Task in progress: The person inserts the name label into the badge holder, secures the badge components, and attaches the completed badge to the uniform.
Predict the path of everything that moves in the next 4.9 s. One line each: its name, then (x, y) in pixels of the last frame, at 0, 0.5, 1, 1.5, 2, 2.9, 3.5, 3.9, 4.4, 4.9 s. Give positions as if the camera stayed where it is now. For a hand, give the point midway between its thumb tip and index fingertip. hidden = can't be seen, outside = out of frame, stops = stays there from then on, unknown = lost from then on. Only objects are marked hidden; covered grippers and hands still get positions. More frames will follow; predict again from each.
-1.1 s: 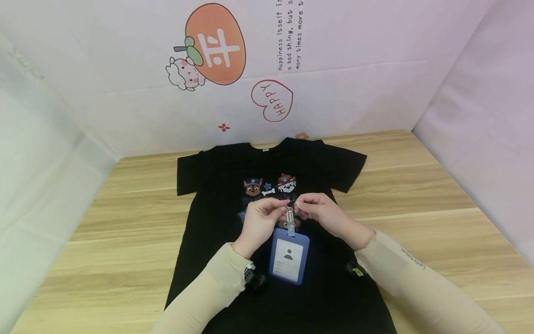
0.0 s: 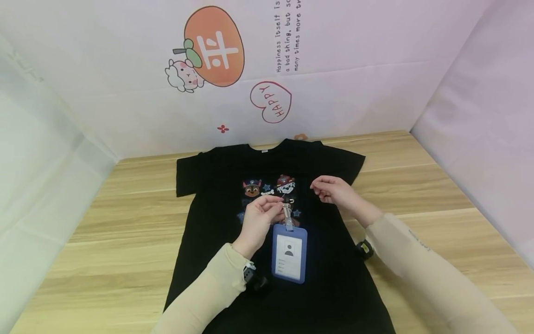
blue ID badge holder with metal pin clip: (290, 253) (289, 252) (288, 252) (292, 246) (297, 241) (299, 232) (301, 231) (302, 231) (306, 229) (307, 230)
left hand: (288, 202) (286, 203) (286, 201) (292, 197) (301, 193) (309, 190) stops

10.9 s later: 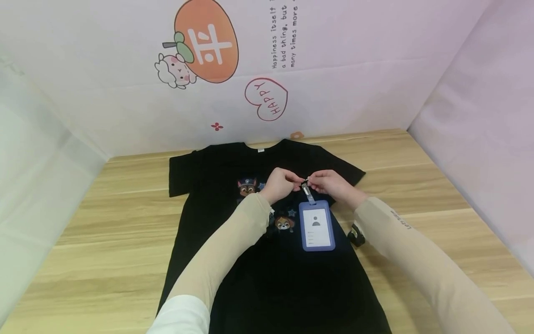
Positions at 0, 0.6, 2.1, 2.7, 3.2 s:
left hand: (304, 184) (308, 184) (253, 192) (255, 195) unknown
right hand: (313, 181) (316, 183) (331, 183) (333, 179) unknown

